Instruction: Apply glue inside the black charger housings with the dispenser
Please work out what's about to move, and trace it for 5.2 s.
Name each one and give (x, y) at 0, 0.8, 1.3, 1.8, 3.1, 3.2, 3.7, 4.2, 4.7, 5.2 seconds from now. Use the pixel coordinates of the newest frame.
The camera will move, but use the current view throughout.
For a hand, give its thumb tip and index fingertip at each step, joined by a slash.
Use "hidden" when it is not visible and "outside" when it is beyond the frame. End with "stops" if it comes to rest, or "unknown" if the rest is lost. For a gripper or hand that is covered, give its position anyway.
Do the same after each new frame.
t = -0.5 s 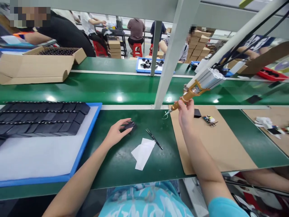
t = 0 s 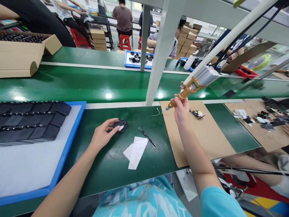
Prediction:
gold and silver glue dispenser: (191, 87) (200, 94) (198, 96) (198, 92) (193, 90) stops
black charger housing: (121, 126) (121, 127) (122, 129) (114, 124) (116, 124) stops
white tissue: (135, 151) (135, 151) (135, 151) (135, 151) (155, 116) (156, 110) (156, 115) (158, 114) (158, 115) (159, 109)
left hand: (119, 126)/(118, 120) (126, 131)/(121, 122) (126, 134)/(123, 124) (123, 133)/(119, 124) (158, 127)/(155, 117) (160, 120)/(156, 111) (161, 128)/(158, 117) (161, 125)/(159, 114) (163, 132)/(161, 120) (166, 123)/(162, 111)
right hand: (176, 98)/(178, 95) (184, 102)/(186, 99) (184, 103)/(188, 99) (182, 103)/(187, 99) (178, 104)/(181, 99) stops

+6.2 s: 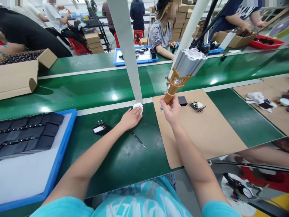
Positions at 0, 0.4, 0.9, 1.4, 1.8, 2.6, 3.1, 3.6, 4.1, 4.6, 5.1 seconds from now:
gold and silver glue dispenser: (177, 80) (175, 83) (170, 84) (168, 85) (166, 82) (164, 85) (171, 91) (174, 92) (175, 92) (156, 99) (142, 108)
black charger housing: (205, 80) (205, 80) (205, 80) (205, 80) (205, 80) (205, 80) (205, 80) (118, 93) (106, 156) (103, 150) (112, 151)
white tissue: (138, 108) (142, 123) (153, 116) (152, 115) (148, 115) (147, 113) (151, 115) stops
left hand: (144, 122)/(146, 115) (140, 128)/(144, 124) (153, 118)/(149, 117) (152, 115)/(153, 110) (149, 116)/(148, 113) (148, 113)/(147, 111) (123, 113)/(127, 111) (128, 97)/(125, 86) (116, 161)/(124, 142) (113, 152)/(116, 134) (121, 155)/(123, 141)
right hand: (161, 102)/(164, 96) (161, 102)/(164, 96) (156, 105)/(158, 99) (154, 106)/(156, 99) (154, 106)/(156, 98) (152, 109)/(154, 100) (154, 109)/(160, 103) (156, 107)/(159, 98) (154, 108)/(159, 98) (131, 118)/(134, 107) (114, 130)/(118, 119)

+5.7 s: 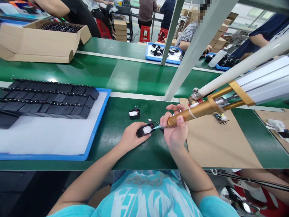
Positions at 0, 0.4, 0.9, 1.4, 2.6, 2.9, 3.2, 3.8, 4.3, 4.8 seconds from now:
gold and silver glue dispenser: (221, 102) (219, 100) (214, 96) (214, 98) (222, 99) (225, 101) (225, 101) (222, 101) (220, 100) (218, 102)
black charger housing: (134, 114) (134, 114) (134, 114) (134, 114) (134, 114) (134, 114) (134, 114) (134, 114) (134, 114) (142, 124)
black charger housing: (145, 130) (145, 129) (145, 128) (147, 128) (145, 127) (147, 128) (147, 128) (132, 119) (122, 115) (118, 113)
left hand: (149, 134)/(147, 127) (148, 134)/(146, 126) (148, 133)/(148, 123) (151, 134)/(150, 123) (149, 126)/(151, 123) (150, 131)/(153, 127) (149, 130)/(152, 127) (134, 123)/(133, 111) (129, 116)/(126, 100) (144, 127)/(142, 113)
right hand: (179, 115)/(177, 108) (179, 115)/(177, 108) (175, 113)/(173, 103) (174, 114)/(170, 108) (199, 115)/(192, 103) (200, 116)/(193, 104) (201, 116)/(194, 104) (202, 115)/(195, 103) (201, 115)/(195, 104) (198, 118)/(192, 106)

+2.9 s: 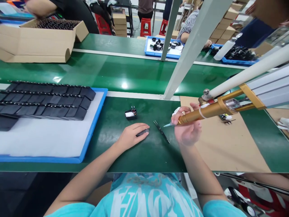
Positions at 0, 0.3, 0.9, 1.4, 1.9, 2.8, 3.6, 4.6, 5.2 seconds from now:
gold and silver glue dispenser: (228, 104) (231, 103) (233, 105) (242, 107) (245, 116) hidden hidden hidden (232, 99)
black charger housing: (131, 115) (131, 115) (131, 115) (131, 115) (140, 125) (143, 131) (143, 128) (144, 127) (144, 131)
black charger housing: (142, 131) (142, 131) (126, 121) (116, 116) (113, 114) stops
left hand: (146, 133)/(150, 129) (146, 132)/(149, 128) (130, 124)/(129, 112) (125, 117)/(121, 101) (141, 128)/(140, 114) (146, 135)/(146, 124) (145, 132)/(144, 122) (147, 131)/(145, 122) (148, 141)/(148, 125)
right hand: (199, 120)/(192, 105) (200, 120)/(192, 105) (201, 118)/(194, 105) (200, 118)/(194, 105) (196, 122)/(190, 108) (176, 120)/(173, 109) (173, 120)/(168, 108) (176, 126)/(170, 105) (184, 117)/(197, 103)

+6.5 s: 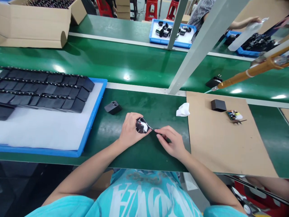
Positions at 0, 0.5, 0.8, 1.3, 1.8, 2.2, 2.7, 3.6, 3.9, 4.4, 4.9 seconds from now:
black charger housing: (142, 125) (144, 127) (142, 126) (145, 127) (144, 127) (134, 120) (134, 120) (143, 122) (143, 121) (138, 120) hidden
black tweezers: (160, 134) (160, 134) (160, 134) (161, 134) (160, 133) (164, 125) (165, 127) (167, 130) stops
left hand: (150, 128)/(143, 118) (150, 128)/(144, 119) (150, 127)/(143, 118) (151, 130)/(145, 119) (148, 129)/(146, 118) (139, 127)/(139, 107) (135, 117)/(136, 112) (140, 117)/(145, 111) (141, 121)/(145, 110) (133, 119)/(138, 108) (123, 114)/(122, 100)
right hand: (160, 136)/(154, 132) (158, 136)/(153, 131) (159, 136)/(154, 132) (159, 135)/(154, 130) (162, 135)/(157, 131) (164, 126)/(161, 122) (148, 130)/(147, 117) (136, 126)/(139, 117) (136, 126)/(139, 118) (137, 128)/(137, 114) (143, 99)/(143, 86)

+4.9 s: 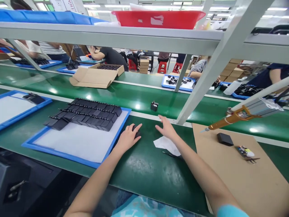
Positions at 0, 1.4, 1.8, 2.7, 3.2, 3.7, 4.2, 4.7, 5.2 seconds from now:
gold and silver glue dispenser: (238, 115) (238, 115) (238, 115) (238, 115) (238, 115) (226, 122) (203, 120) stops
black charger housing: hidden (113, 135) (68, 123) (72, 126) stops
black charger housing: hidden (108, 134) (59, 121) (65, 124) stops
black charger housing: (154, 106) (144, 148) (144, 148) (142, 147) (148, 140) (148, 140) (148, 140) (148, 141) (149, 143)
left hand: (140, 136)/(141, 125) (114, 134)/(112, 125) (74, 124)/(67, 117) (142, 154)/(141, 132) (151, 148)/(152, 130) (146, 138)/(148, 135) (151, 145)/(149, 135) (150, 145)/(149, 137) (151, 146)/(150, 138)
right hand: (156, 125)/(157, 116) (146, 150)/(145, 140) (146, 150)/(145, 140) (211, 138)/(220, 132) (216, 130)/(225, 121) (196, 126)/(197, 128) (171, 126)/(177, 122) (171, 128)/(174, 125) (175, 128)/(175, 127)

